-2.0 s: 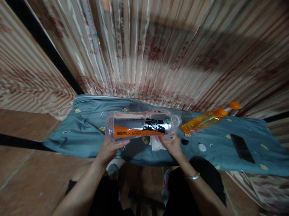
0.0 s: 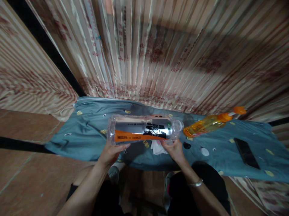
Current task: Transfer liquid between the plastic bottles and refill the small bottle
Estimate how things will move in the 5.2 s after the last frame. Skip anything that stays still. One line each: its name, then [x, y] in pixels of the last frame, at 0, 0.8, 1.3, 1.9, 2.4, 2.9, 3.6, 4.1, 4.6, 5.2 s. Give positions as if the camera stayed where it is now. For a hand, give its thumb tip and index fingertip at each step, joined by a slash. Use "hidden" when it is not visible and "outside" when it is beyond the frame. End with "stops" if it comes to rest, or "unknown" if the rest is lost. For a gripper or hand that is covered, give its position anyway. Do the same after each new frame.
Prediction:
left hand: [131, 142]/[125, 127] [131, 141]/[128, 127] [131, 142]/[129, 127] [131, 142]/[128, 133] [132, 141]/[130, 133] [132, 141]/[128, 131] [135, 142]/[129, 133] [134, 142]/[130, 127] unknown

